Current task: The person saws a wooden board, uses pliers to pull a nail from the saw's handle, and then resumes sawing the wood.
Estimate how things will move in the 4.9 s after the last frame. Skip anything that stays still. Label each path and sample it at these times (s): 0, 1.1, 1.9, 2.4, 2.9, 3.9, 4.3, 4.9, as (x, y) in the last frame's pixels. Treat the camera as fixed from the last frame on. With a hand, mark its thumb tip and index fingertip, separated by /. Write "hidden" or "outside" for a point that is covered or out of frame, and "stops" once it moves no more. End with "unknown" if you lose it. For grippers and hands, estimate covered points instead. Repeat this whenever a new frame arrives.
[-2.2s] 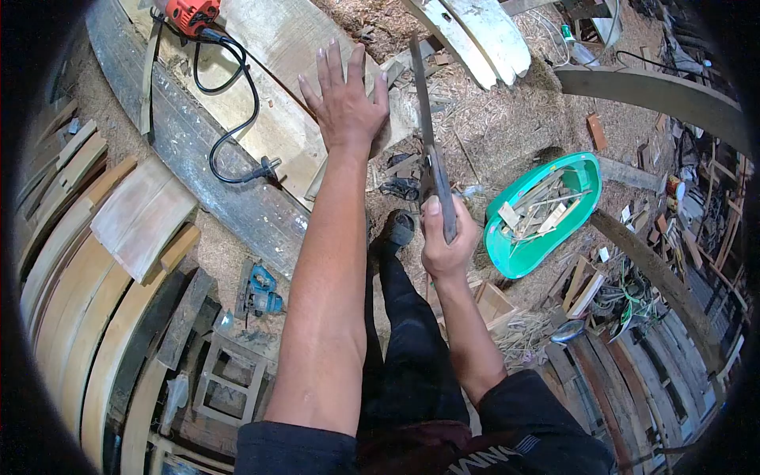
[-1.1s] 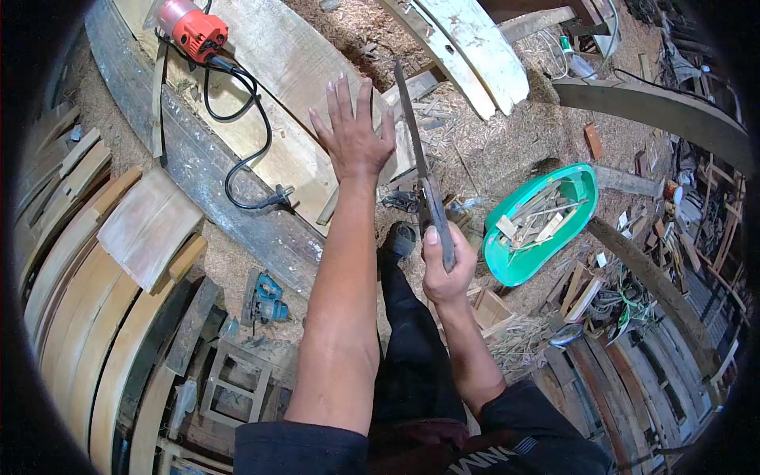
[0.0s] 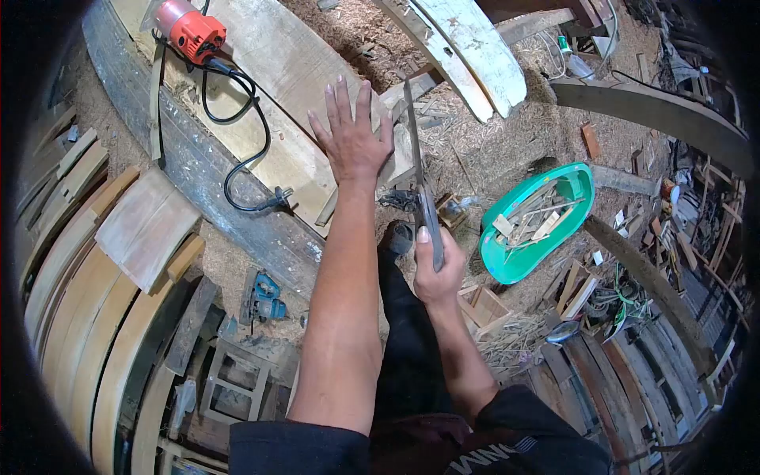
hand saw with dark handle: (419, 176) (413, 162) (419, 163) (410, 141) (413, 164) (445, 190) (447, 280) hidden
narrow wooden strip: (336, 199) (334, 196) (336, 196) (336, 198) (335, 198) (390, 122) (376, 283) hidden
left hand: (387, 112)/(365, 80) (371, 113)/(365, 82) (372, 117)/(365, 81) (371, 115)/(365, 82) (371, 114)/(364, 84) (401, 127)/(391, 101) (347, 185)/(380, 194) unknown
right hand: (420, 226)/(420, 238) (422, 226)/(423, 241) (426, 224)/(426, 237) (413, 207)/(411, 216) (418, 226)/(416, 233) (488, 245)/(473, 273) (502, 332)/(486, 363) unknown

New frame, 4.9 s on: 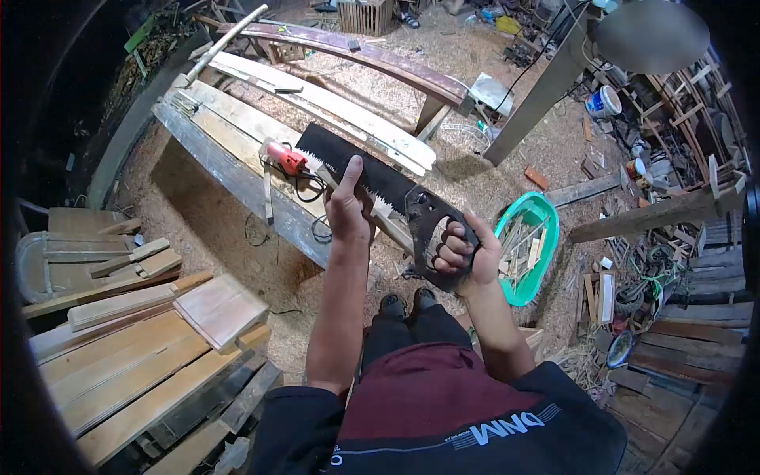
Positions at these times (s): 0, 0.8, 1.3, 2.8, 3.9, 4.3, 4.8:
hand saw with dark handle: (394, 190) (397, 220) (413, 194) (415, 218) (415, 227) (421, 233) (427, 239)
narrow wooden strip: (375, 214) (384, 254) (415, 298) (411, 297) (412, 301) (416, 309) (415, 323)
left hand: (357, 159)/(355, 172) (345, 166)/(340, 207) (434, 296)/(442, 242) (415, 307)/(420, 285) (420, 310)/(416, 273) (421, 320)/(418, 277) (423, 328)/(428, 289)
right hand: (471, 210)/(462, 232) (493, 255)/(478, 282) (502, 242)/(487, 279) (425, 292)/(420, 263) (428, 293)/(423, 268) (429, 300)/(432, 273) (444, 295)/(441, 251)

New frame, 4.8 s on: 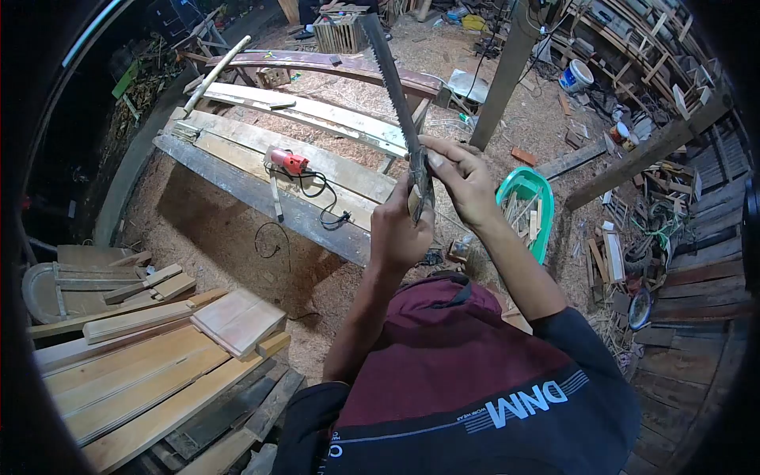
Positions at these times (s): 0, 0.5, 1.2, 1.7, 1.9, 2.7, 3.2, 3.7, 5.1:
hand saw with dark handle: (407, 128) (399, 139) (449, 161) (448, 159) (453, 150) (423, 113) (445, 78) (448, 81) (480, 47)
narrow wooden strip: (413, 204) (403, 208) (360, 207) (372, 204) (368, 205) (446, 218) (472, 170) (483, 164) (466, 126)
left hand: (421, 209)/(417, 171) (420, 211)/(422, 188) (400, 204)/(399, 194) (408, 197)/(409, 199) (400, 189)/(401, 193) (391, 157)/(409, 159) (422, 116)/(447, 120) (424, 105)/(440, 113) (448, 84)/(450, 99)
right hand: (428, 163)/(420, 141) (428, 162)/(416, 151) (458, 129)/(446, 132) (461, 121)/(446, 129) (479, 111)/(450, 121) (453, 142)/(439, 131) (461, 38)/(466, 67) (445, 41)/(455, 56) (487, 8)/(475, 34)

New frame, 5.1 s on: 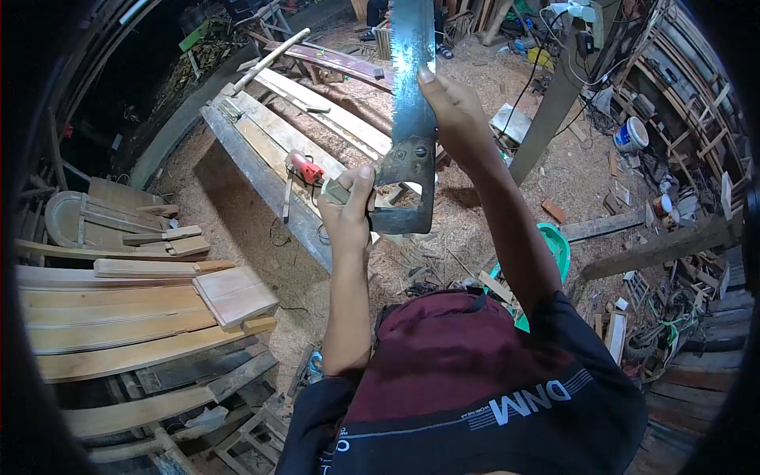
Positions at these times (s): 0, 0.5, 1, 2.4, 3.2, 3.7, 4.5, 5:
hand saw with dark handle: (413, 121) (416, 120) (411, 122) (387, 129) (388, 138) (385, 144) (378, 142) (358, 162)
narrow wooden strip: (378, 216) (399, 239) (345, 195) (358, 218) (356, 218) (358, 217) (339, 228) (315, 239)
left hand: (366, 166)/(370, 181) (370, 166)/(366, 176) (369, 168)/(377, 180) (275, 142)/(299, 151) (261, 154)/(291, 154) (258, 161)/(291, 161) (258, 149)/(282, 158) (238, 172)/(264, 182)
right hand: (424, 68)/(410, 103) (423, 72)/(409, 103) (422, 72)/(421, 113) (429, 89)/(400, 121) (440, 95)/(424, 114) (461, 94)/(438, 113) (421, 84)/(408, 113) (400, 112)/(387, 139)

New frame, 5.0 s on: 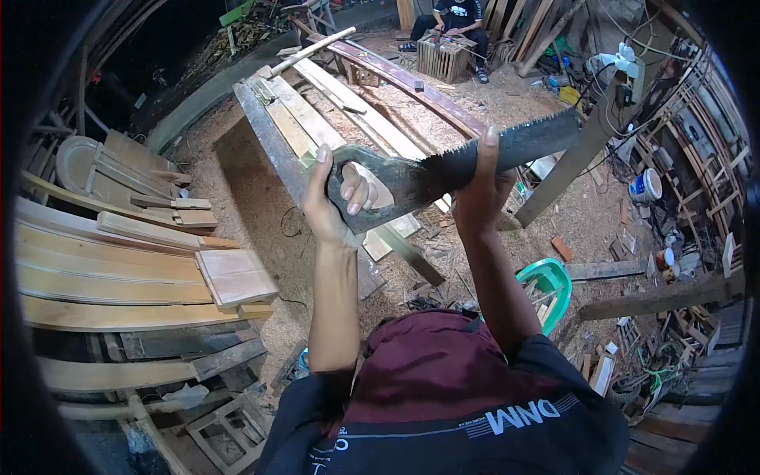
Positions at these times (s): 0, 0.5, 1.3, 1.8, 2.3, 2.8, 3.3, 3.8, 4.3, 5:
hand saw with dark handle: (445, 171) (391, 155) (415, 160) (441, 205) (426, 219) (420, 228) (414, 222) (411, 224) (411, 223) (410, 216)
narrow wooden strip: (386, 235) (354, 209) (377, 253) (392, 227) (382, 221) (379, 222) (400, 212) stops
left hand: (316, 151)/(344, 168) (302, 178)/(307, 179) (341, 207)/(357, 209) (397, 221)/(391, 222) (408, 215)/(403, 201) (402, 214)/(403, 210) (402, 205)/(401, 203) (405, 215)/(405, 207) (406, 214)/(405, 207) (404, 221)/(404, 208)
right hand: (490, 135)/(471, 156) (414, 147)/(394, 161) (420, 187)/(415, 187) (445, 220)/(448, 211) (429, 233)/(431, 220) (422, 243)/(425, 231) (415, 236)/(419, 224) (411, 240)/(413, 227) (412, 239)/(413, 226) (410, 231)/(412, 219)

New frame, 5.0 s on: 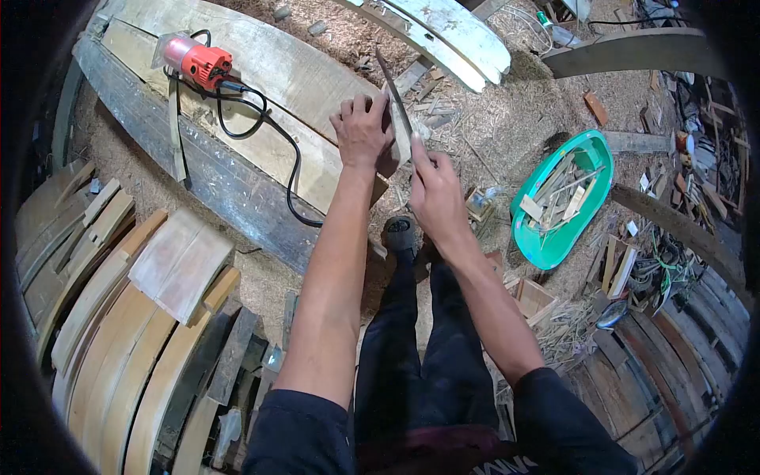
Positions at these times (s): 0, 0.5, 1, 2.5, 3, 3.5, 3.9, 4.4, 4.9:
narrow wooden strip: (380, 119) (376, 115) (374, 117) (376, 112) (375, 113) (370, 112) (375, 137) (372, 138) (373, 106)
left hand: (387, 124)/(381, 95) (383, 111)/(375, 88) (381, 111)/(376, 88) (402, 105)/(376, 90) (400, 106)/(372, 95) (388, 99)/(368, 84) (389, 124)/(402, 86) (385, 120)/(391, 83) (358, 96)/(329, 80)
right hand: (419, 173)/(417, 139) (426, 186)/(421, 150) (419, 163)/(408, 126) (429, 169)/(429, 139) (424, 168)/(432, 145) (428, 175)/(439, 147) (428, 170)/(434, 145) (416, 168)/(429, 137) (415, 167)/(426, 137)

